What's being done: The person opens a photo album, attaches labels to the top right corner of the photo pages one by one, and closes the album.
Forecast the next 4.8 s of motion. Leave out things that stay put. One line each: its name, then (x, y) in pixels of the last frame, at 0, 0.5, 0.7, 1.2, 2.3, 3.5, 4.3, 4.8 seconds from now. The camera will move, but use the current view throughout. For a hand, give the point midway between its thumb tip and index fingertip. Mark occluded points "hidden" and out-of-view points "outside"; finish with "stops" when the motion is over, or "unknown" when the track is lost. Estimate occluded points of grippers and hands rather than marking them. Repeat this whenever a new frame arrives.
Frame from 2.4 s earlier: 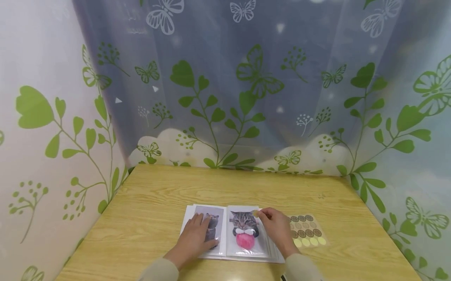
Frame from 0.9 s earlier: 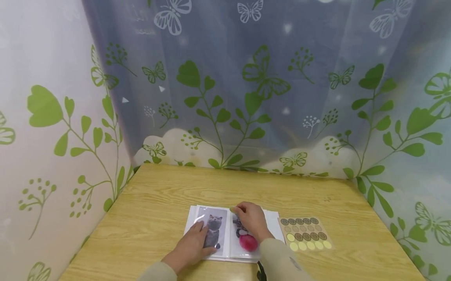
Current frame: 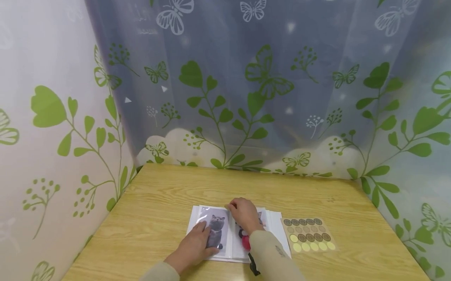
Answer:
right hand: (228, 203) (227, 206) (226, 208) (225, 211) (222, 217) stops

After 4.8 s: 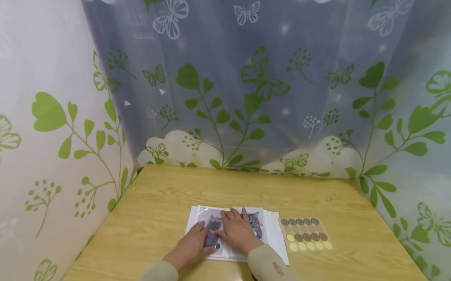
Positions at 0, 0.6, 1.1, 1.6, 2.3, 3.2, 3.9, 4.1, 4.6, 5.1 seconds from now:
left hand: (213, 233) (213, 233) (212, 233) (212, 233) (212, 233) (213, 233) (213, 233) (213, 233) (213, 229) (216, 222)
right hand: (219, 216) (219, 216) (218, 215) (216, 214) (215, 219) (220, 220) (224, 215) (229, 213) (237, 213) (255, 212)

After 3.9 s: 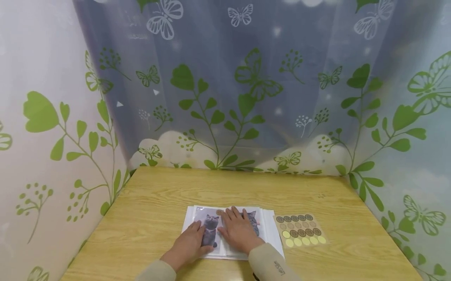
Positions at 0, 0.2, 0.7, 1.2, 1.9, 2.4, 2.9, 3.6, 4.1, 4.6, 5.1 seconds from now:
left hand: (209, 233) (209, 233) (209, 229) (212, 222) (227, 214) (248, 216) (267, 222) (281, 224) (278, 227) (277, 231) (277, 233)
right hand: (220, 215) (225, 213) (233, 212) (251, 211) (280, 220) (300, 224) (311, 225) (320, 226) (320, 227) (320, 227) (320, 232)

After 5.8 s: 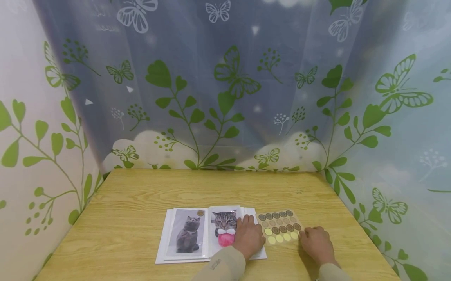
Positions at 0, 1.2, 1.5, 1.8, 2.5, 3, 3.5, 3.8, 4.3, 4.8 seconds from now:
sheet of round stickers: (279, 226) (278, 222) (278, 220) (278, 219) (279, 219) (279, 213) (278, 208) (279, 208) (276, 209) (272, 210)
left hand: (259, 230) (269, 233) (269, 230) (267, 229) (266, 228) (266, 221) (265, 213) stops
right hand: (300, 226) (295, 223) (294, 222) (293, 222) (288, 221) (287, 216) (285, 216) (285, 218) (281, 219) (284, 214)

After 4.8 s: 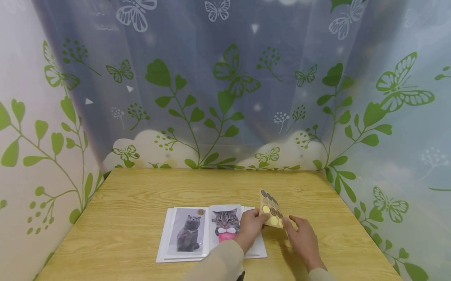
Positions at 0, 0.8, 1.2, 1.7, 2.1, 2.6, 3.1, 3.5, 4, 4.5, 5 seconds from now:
sheet of round stickers: (272, 209) (269, 213) (268, 214) (270, 216) (269, 218) (267, 221) (269, 219) (269, 220) (270, 220) (271, 221) (276, 225)
left hand: (267, 211) (263, 216) (264, 218) (265, 219) (266, 219) (265, 220) (264, 220) (263, 220) (260, 218) stops
right hand: (284, 213) (269, 217) (268, 218) (268, 219) (267, 219) (268, 220) (269, 220) (271, 219) (272, 218) (277, 216) (284, 215)

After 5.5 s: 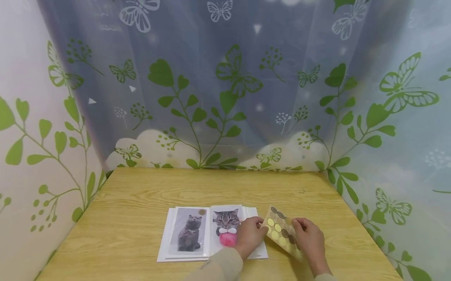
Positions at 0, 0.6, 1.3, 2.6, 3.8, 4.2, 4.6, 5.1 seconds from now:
sheet of round stickers: (282, 231) (279, 235) (291, 239) stops
round brown sticker: (291, 224) (284, 222) (276, 221) (258, 220) (242, 206) (241, 205) (240, 207) (237, 210)
left hand: (264, 220) (265, 225) (250, 222) (230, 230) stops
right hand: (290, 216) (285, 217) (277, 217) (260, 214) (243, 201) (242, 200) (240, 202) (236, 206)

